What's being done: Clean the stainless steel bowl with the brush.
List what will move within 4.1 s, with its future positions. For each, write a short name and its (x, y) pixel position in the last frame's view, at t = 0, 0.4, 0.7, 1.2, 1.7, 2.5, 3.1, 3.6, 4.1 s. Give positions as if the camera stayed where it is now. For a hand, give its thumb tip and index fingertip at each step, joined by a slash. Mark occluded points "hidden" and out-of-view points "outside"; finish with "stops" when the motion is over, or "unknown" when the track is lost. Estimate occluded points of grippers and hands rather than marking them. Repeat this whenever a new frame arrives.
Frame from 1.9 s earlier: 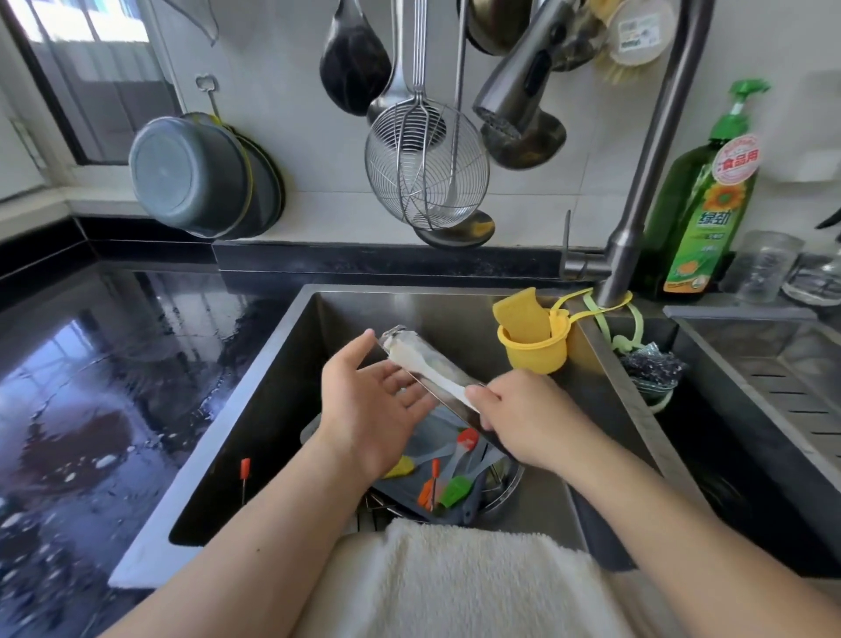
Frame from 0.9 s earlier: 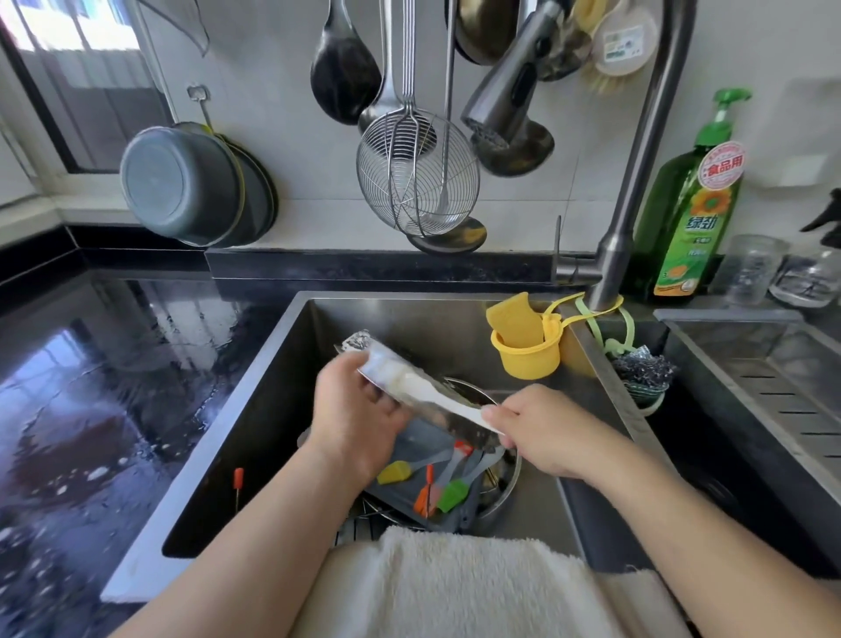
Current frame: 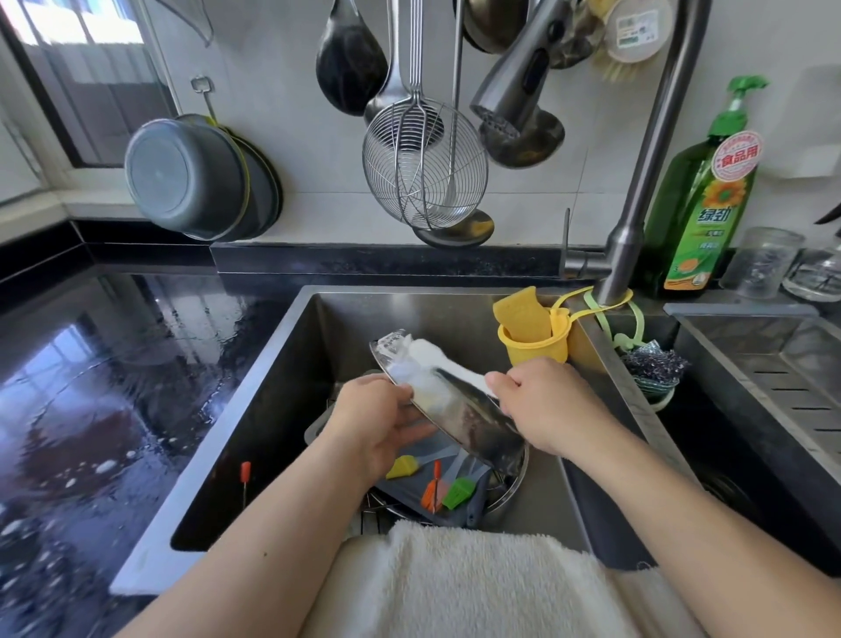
stainless steel bowl: (451, 401) (429, 398) (421, 400) (428, 396) (432, 387) (441, 396) (416, 344) (423, 365) (395, 352)
small white cleaning brush: (470, 378) (471, 401) (460, 424) (490, 349) (439, 374) (435, 399) (430, 394) (447, 391) (466, 375)
left hand: (406, 397)/(420, 385) (379, 386)/(390, 375) (369, 393)/(380, 383) (348, 352)/(354, 371) (351, 333)/(370, 353) (354, 336)/(367, 369) (318, 314)/(342, 336) (332, 342)/(353, 348) (306, 357)/(322, 359)
right hand: (491, 369)/(514, 416) (496, 392)/(520, 436) (489, 412)/(512, 453) (521, 357)/(518, 388) (461, 373)/(491, 410) (450, 397)/(476, 443) (447, 391)/(477, 436) (458, 389)/(498, 440) (478, 378)/(507, 426)

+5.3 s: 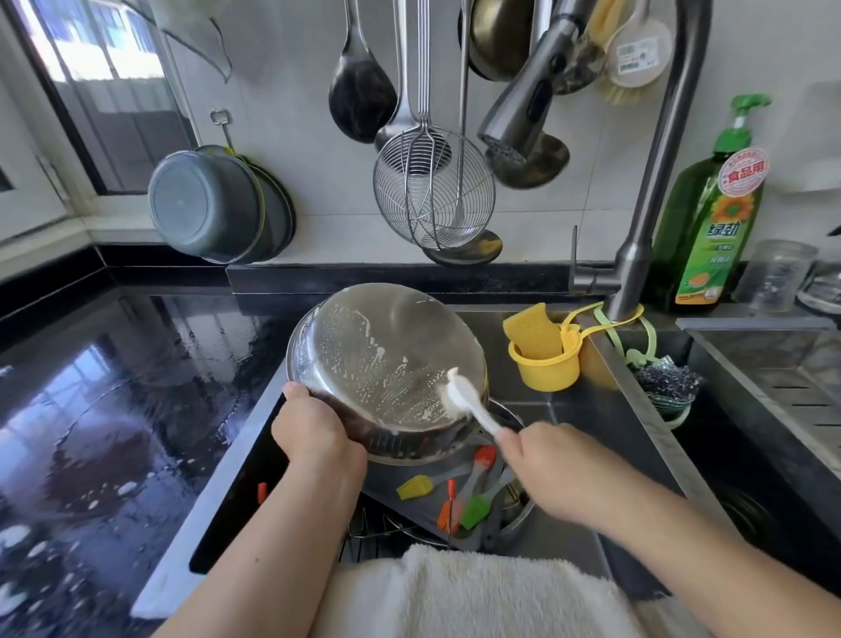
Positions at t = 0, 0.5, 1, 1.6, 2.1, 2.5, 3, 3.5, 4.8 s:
stainless steel bowl: (389, 370) (408, 381) (401, 390) (428, 368) stops
small white cleaning brush: (486, 418) (491, 394) (500, 381) (491, 380) (507, 390) (507, 395) (514, 359) (504, 345) (451, 364)
left hand: (300, 383)/(315, 391) (315, 392)/(328, 399) (298, 358)/(334, 380) (340, 368)/(362, 381) (382, 365)/(376, 386) (383, 363)/(375, 386) (386, 366)/(373, 389) (397, 371)/(374, 394) (399, 368)/(375, 394)
right hand: (502, 426)/(511, 457) (501, 399)/(526, 446) (519, 381)/(545, 434) (513, 383)/(529, 437) (525, 392)/(503, 370) (524, 410)/(505, 385) (531, 360)/(511, 351) (519, 355)/(507, 349) (471, 373)/(457, 354)

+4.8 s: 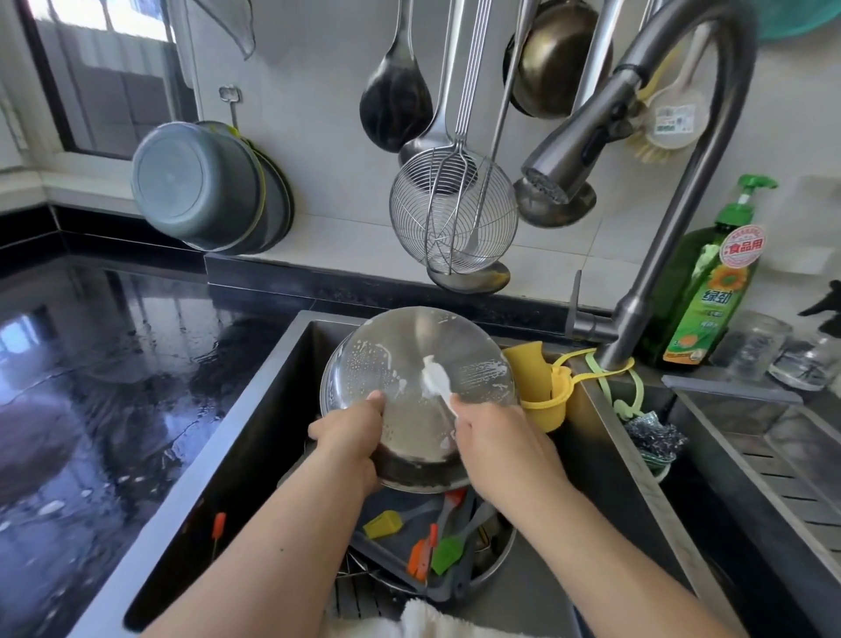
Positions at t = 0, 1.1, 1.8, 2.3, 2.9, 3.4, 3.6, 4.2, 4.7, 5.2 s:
small white cleaning brush: (447, 396) (419, 375) (456, 354) (430, 357) (445, 336) (405, 330) (368, 344) (357, 347) (358, 392) (438, 338)
left hand: (386, 392)/(353, 415) (381, 390)/(331, 433) (389, 389)/(338, 425) (386, 392)/(332, 427) (384, 394)/(325, 417) (384, 400)/(318, 423) (381, 400)/(316, 425) (389, 395)/(331, 418) (382, 401)/(323, 420) (378, 395)/(327, 412)
right hand: (468, 409)/(453, 386) (447, 385)/(434, 380) (479, 373)/(464, 370) (450, 366)/(435, 369) (457, 349)/(457, 346) (415, 340)/(411, 340) (389, 347)/(386, 351) (375, 353)/(360, 348) (382, 390)/(364, 383) (453, 345)/(442, 343)

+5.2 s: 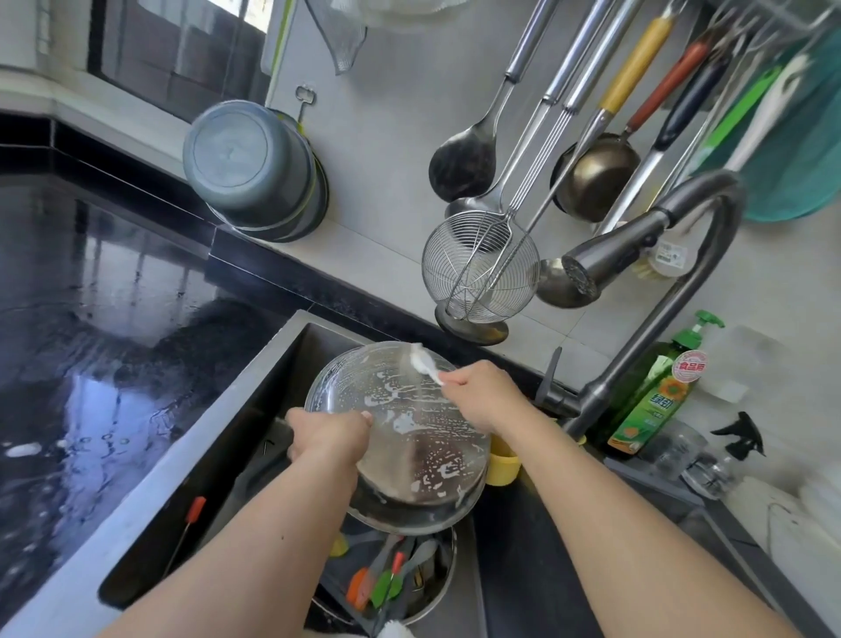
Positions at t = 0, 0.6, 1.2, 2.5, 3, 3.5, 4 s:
stainless steel bowl: (399, 435) (397, 437) (398, 438) (395, 433) (394, 432) (411, 429) (429, 408)
small white cleaning brush: (434, 374) (495, 420) (489, 411) (468, 456) (437, 491) (414, 462) (382, 456)
left hand: (365, 413)/(305, 418) (360, 414)/(298, 419) (361, 415)/(295, 421) (365, 410)/(303, 408) (345, 404)/(307, 407) (334, 421)/(354, 408) (341, 401)/(364, 393)
right hand: (448, 385)/(435, 379) (520, 437)/(515, 427) (502, 428)/(485, 422) (494, 467)/(477, 446) (468, 500)/(441, 475) (439, 472)/(416, 448) (407, 468)/(384, 439)

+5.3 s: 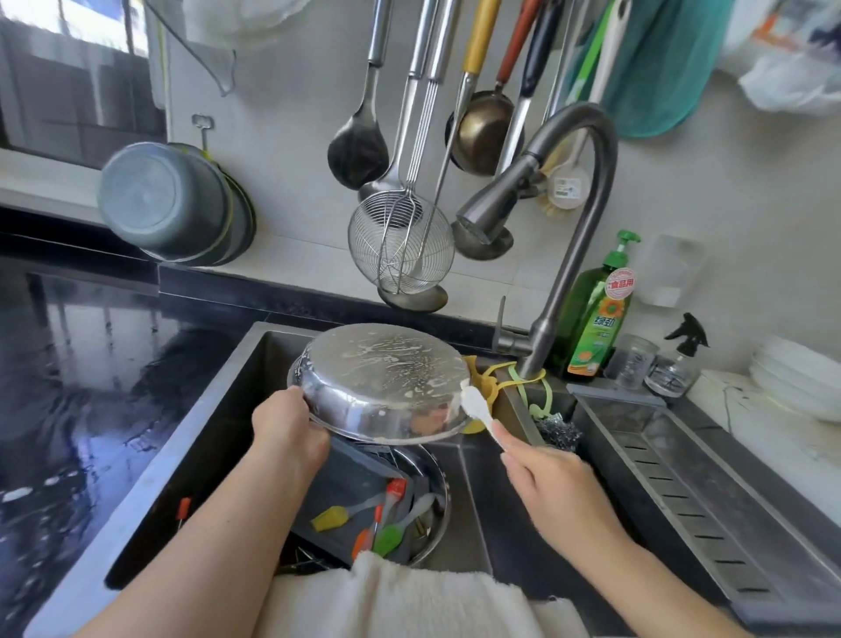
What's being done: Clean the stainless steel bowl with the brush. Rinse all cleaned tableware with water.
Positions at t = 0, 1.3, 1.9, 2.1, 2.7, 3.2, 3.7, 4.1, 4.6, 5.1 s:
stainless steel bowl: (381, 383) (382, 380) (366, 385) (366, 383) (373, 381) (346, 374) (357, 389) (366, 445) (374, 490) (385, 490)
small white cleaning brush: (486, 418) (479, 404) (441, 444) (451, 425) (448, 421) (532, 439) (493, 332) (483, 340) (428, 447) (397, 456)
left hand: (305, 394)/(312, 388) (308, 411)/(312, 395) (307, 430)/(310, 414) (314, 432)/(313, 408) (332, 433)/(337, 412) (298, 409)/(294, 398) (250, 352)/(280, 370) (282, 415)/(303, 424) (301, 458)/(306, 465) (350, 432)/(365, 438)
right hand: (505, 455)/(492, 412) (489, 423)/(480, 399) (464, 447)/(447, 423) (465, 437)/(444, 426) (428, 439)/(413, 434) (533, 438)/(515, 439) (499, 337)/(496, 341) (491, 351)/(491, 339) (440, 456)/(429, 461) (407, 463)/(392, 462)

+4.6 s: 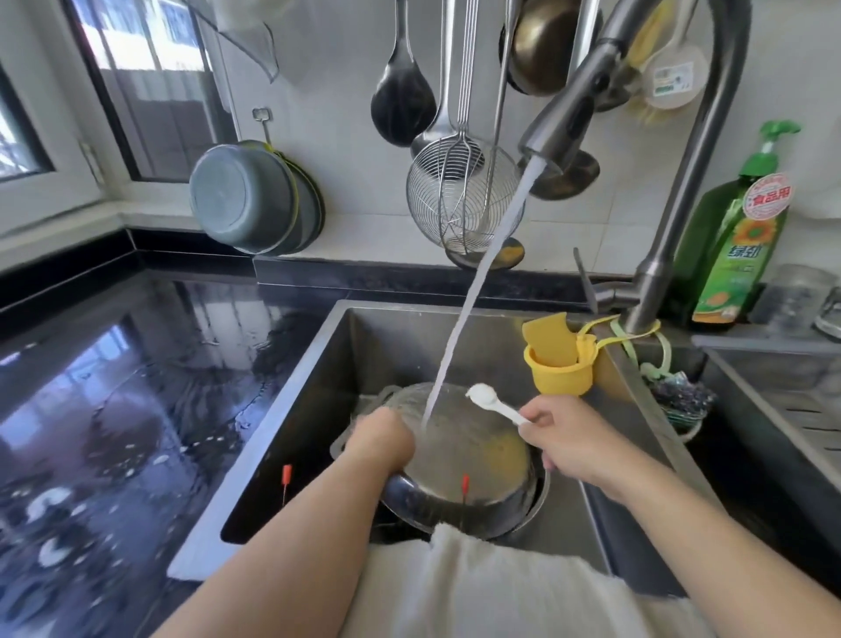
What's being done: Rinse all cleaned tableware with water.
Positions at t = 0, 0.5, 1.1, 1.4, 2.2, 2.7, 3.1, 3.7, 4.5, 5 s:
small white cleaning brush: (514, 416) (480, 425) (479, 424) (487, 413) (514, 410) (489, 399) (485, 415) (454, 397) (507, 393) (486, 396)
left hand: (388, 427)/(395, 433) (432, 401)/(448, 407) (430, 406)/(435, 409) (412, 374)/(424, 411) (466, 392)/(456, 415) (433, 384)/(443, 389) (426, 413)/(434, 413) (392, 395)/(405, 389) (425, 411)/(442, 410) (419, 407)/(425, 408)
right hand: (527, 425)/(516, 430) (491, 432)/(474, 431) (504, 432)/(496, 433) (520, 422)/(510, 422) (545, 396)/(533, 398) (522, 398)/(515, 393) (533, 423)/(520, 409) (506, 407)/(495, 397) (568, 397)/(556, 385) (545, 399)/(533, 388)

